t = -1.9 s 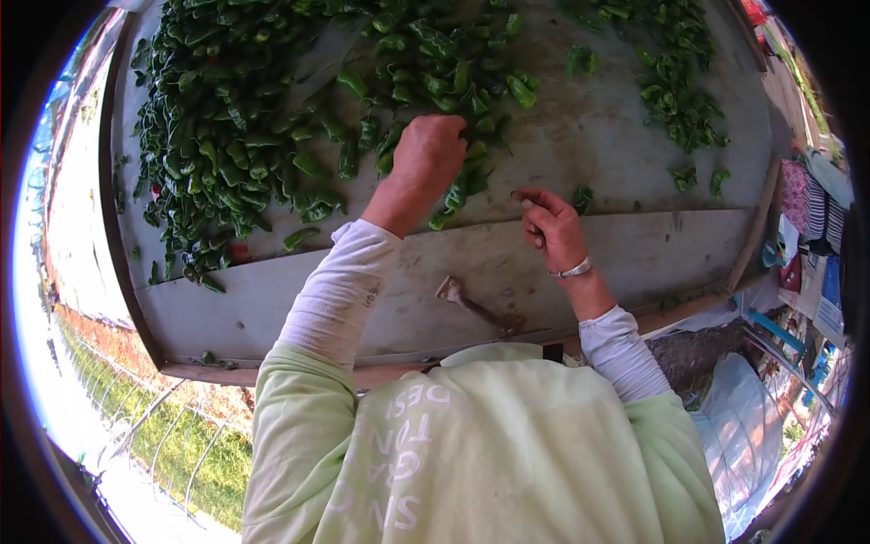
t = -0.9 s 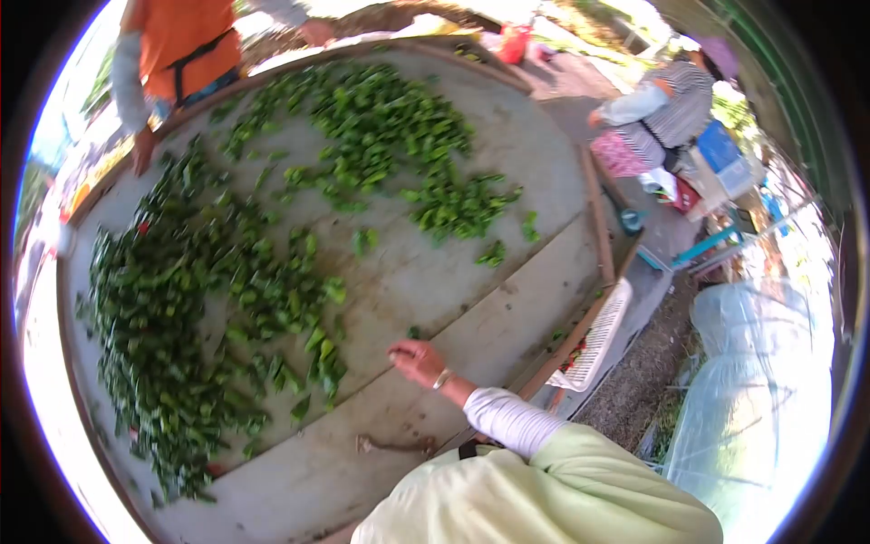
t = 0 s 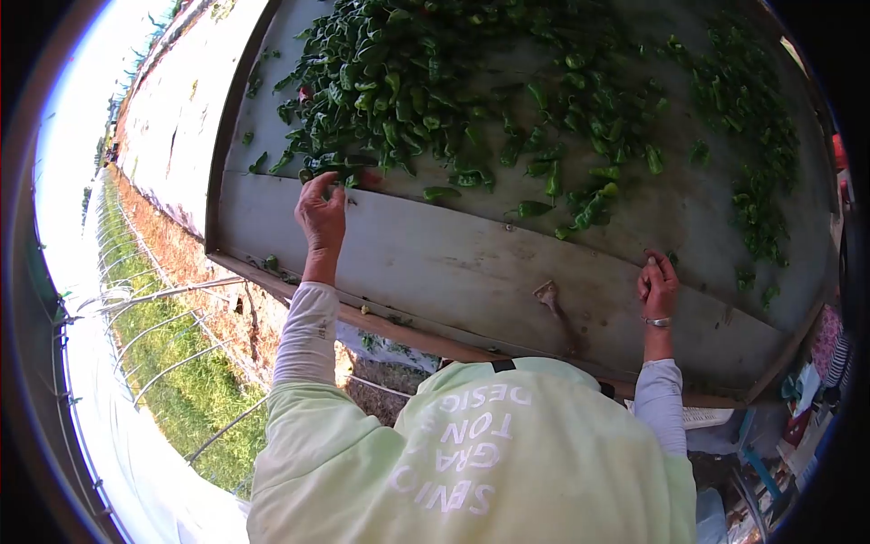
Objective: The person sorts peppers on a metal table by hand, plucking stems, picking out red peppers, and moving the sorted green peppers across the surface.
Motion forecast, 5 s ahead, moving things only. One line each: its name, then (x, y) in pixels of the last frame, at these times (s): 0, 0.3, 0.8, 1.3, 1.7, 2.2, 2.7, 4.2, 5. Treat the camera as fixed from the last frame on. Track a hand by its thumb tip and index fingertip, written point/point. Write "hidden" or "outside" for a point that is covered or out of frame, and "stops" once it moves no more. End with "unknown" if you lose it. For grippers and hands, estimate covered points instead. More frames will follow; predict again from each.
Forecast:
handful of reddish and dark peppers: (330, 175) (308, 181) (314, 168) (348, 152) (356, 153) (560, 270) (654, 344) hidden hidden
left hand: (334, 187)/(331, 177) (307, 187)/(290, 177) (317, 163)/(312, 152) (360, 158)/(353, 144) (365, 165)/(353, 148) (568, 283)/(567, 244) (604, 282)/(604, 243) (552, 130)/(549, 118) (555, 131)/(554, 120)
right hand: (651, 260)/(646, 253) (651, 260)/(645, 253) (650, 259)/(646, 253) (652, 263)/(648, 255) (643, 272)/(639, 261) (599, 263)/(568, 248) (658, 344)/(656, 320) (635, 149)/(641, 142) (639, 152)/(641, 141)

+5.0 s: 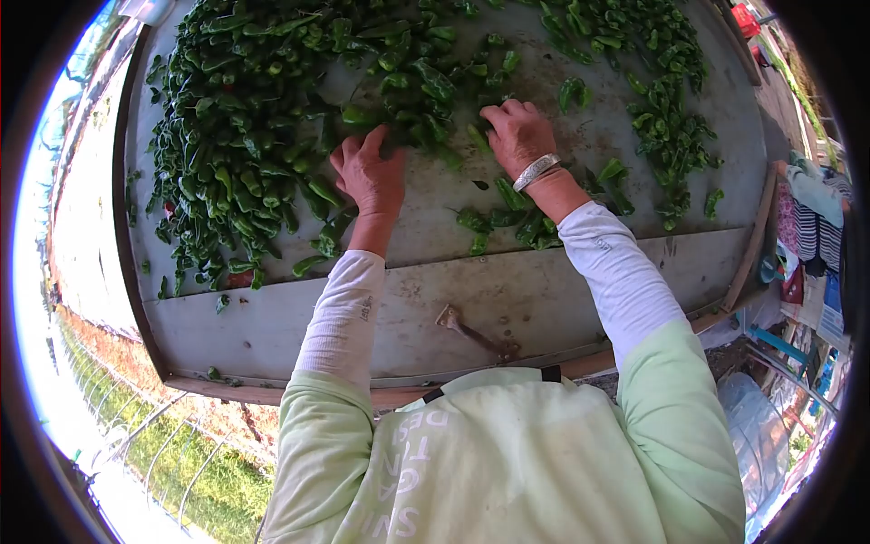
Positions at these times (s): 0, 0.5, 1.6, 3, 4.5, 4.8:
bunch of stems and leaves: hidden (440, 196) (473, 266) (443, 283) (375, 198) (373, 199)
left hand: (391, 150)/(386, 139) (437, 197)/(439, 191) (470, 254)/(477, 246) (437, 267)/(447, 253) (377, 192)/(379, 182) (376, 191)/(380, 181)
right hand: (494, 127)/(492, 115) (544, 182)/(543, 177) (488, 264)/(482, 254) (474, 195)/(470, 181) (470, 185)/(479, 176) (503, 172)/(511, 175)

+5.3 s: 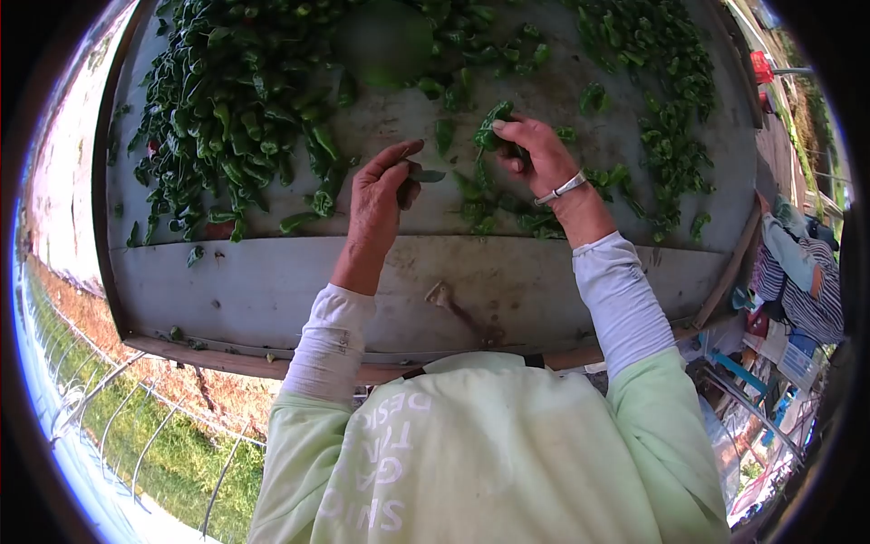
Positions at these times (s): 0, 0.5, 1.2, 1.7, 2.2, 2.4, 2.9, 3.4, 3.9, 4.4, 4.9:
bunch of stems and leaves: (415, 181) (458, 295) hidden hidden hidden hidden hidden hidden hidden hidden hidden
pointed green pepper: (491, 128) (520, 248) (576, 321) hidden hidden hidden hidden hidden hidden hidden hidden
small green pepper: hidden hidden hidden (600, 185) (575, 152) hidden hidden hidden hidden hidden hidden
left hand: (406, 159)/(418, 148) (490, 276)/(486, 288) (488, 354)/(463, 366) (396, 187)/(402, 183) stops
right hand: (498, 127)/(492, 137) (525, 249)/(507, 233) (579, 339)/(542, 342) (601, 190)/(603, 174) (579, 147)/(564, 133) (490, 97)/(481, 92) (467, 82)/(462, 69) (427, 94)/(435, 70) (499, 105)/(504, 102) (476, 119)/(475, 116) (432, 94)/(432, 88)

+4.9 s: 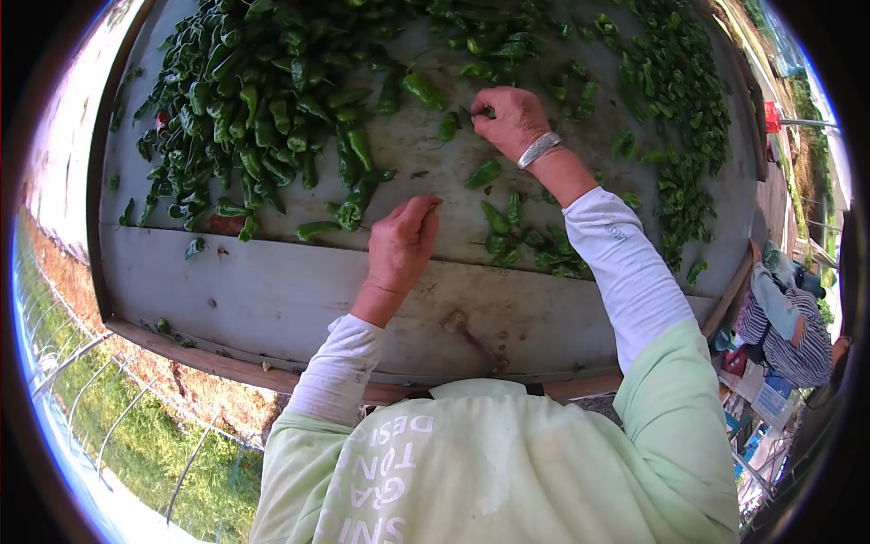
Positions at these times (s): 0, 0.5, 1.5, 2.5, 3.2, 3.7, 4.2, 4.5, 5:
bunch of stems and leaves: hidden hidden (442, 227) (454, 206) (458, 206) (457, 252) (440, 283) (450, 294) (451, 307)
left hand: (433, 212)/(435, 203) (427, 207)/(429, 197) (437, 190)/(445, 190) (447, 205)/(456, 190) (449, 205)/(458, 191) (466, 218)/(477, 209) (449, 258)/(461, 248) (463, 269)/(475, 257) (462, 285)/(474, 273)
right hand: (479, 119)/(478, 112) (512, 156)/(510, 148) (467, 223)/(457, 208) (623, 167)/(600, 145) (571, 125)/(571, 118) (523, 201)/(523, 190) (537, 223)/(535, 211) (540, 233)/(540, 226) (509, 297)/(504, 286)

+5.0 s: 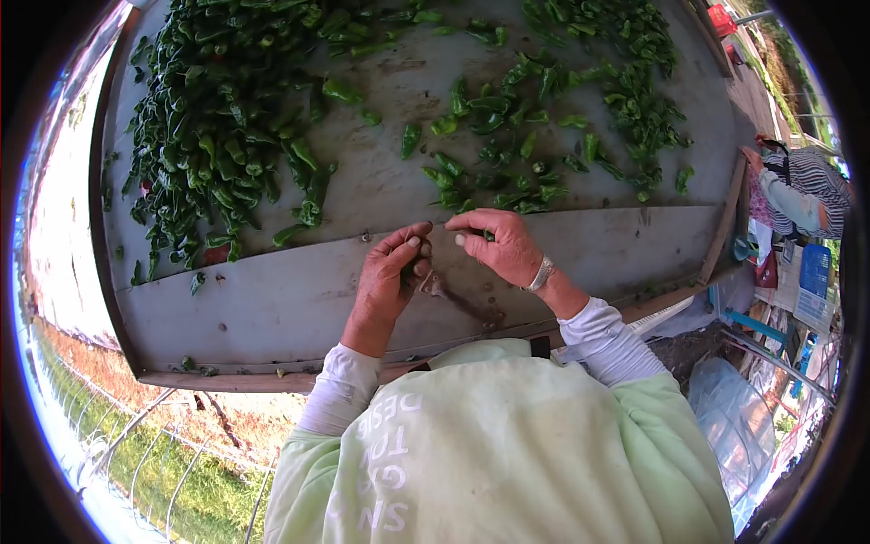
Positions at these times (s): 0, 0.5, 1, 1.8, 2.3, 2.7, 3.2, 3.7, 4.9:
bunch of stems and leaves: (412, 265) hidden hidden hidden hidden hidden hidden hidden (397, 214)
thin curved pepper stem: hidden hidden hidden (391, 63) (391, 59) (395, 43) (399, 27) (380, 18) (446, 142)
left hand: (415, 241)/(426, 228) (360, 200)/(361, 186) (364, 194)/(361, 179) (367, 197)/(367, 181) (367, 195)/(365, 181) (366, 195)/(364, 180) (367, 197)/(363, 180) (368, 195)/(366, 180) (394, 182)/(400, 169)
right hand: (461, 239)/(454, 230) (445, 111)/(423, 91) (351, 21)/(320, 15) (434, 94)/(424, 87) (418, 51)/(415, 49) (423, 61)/(415, 57) (400, 11)/(396, 10) (384, 35)/(385, 34) (446, 149)/(443, 142)

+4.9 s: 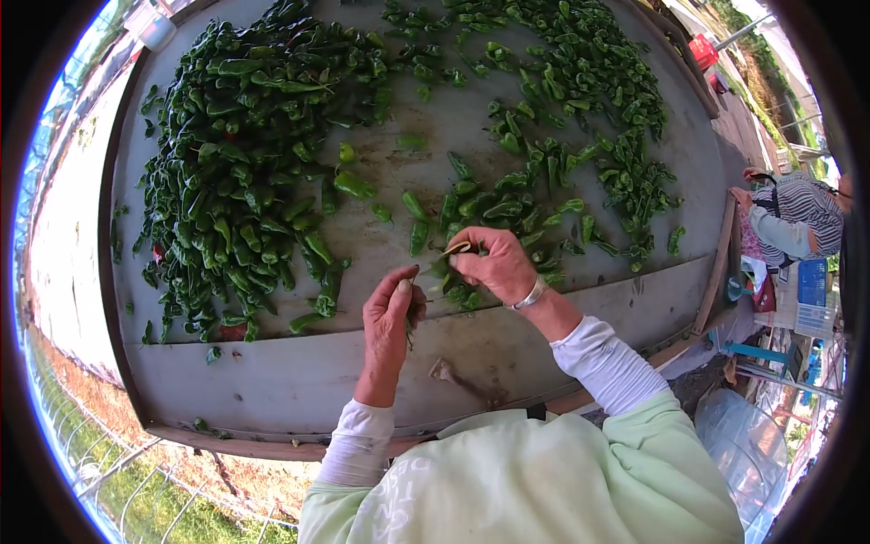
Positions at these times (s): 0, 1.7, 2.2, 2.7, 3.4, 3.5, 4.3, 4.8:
cluster of green peppers: (489, 218) (489, 218) (489, 218) (539, 208) (635, 194) (648, 199) (674, 149) (671, 132)
handful of green peppers: hidden hidden hidden hidden (680, 210) (680, 210) (680, 210) (623, 201)

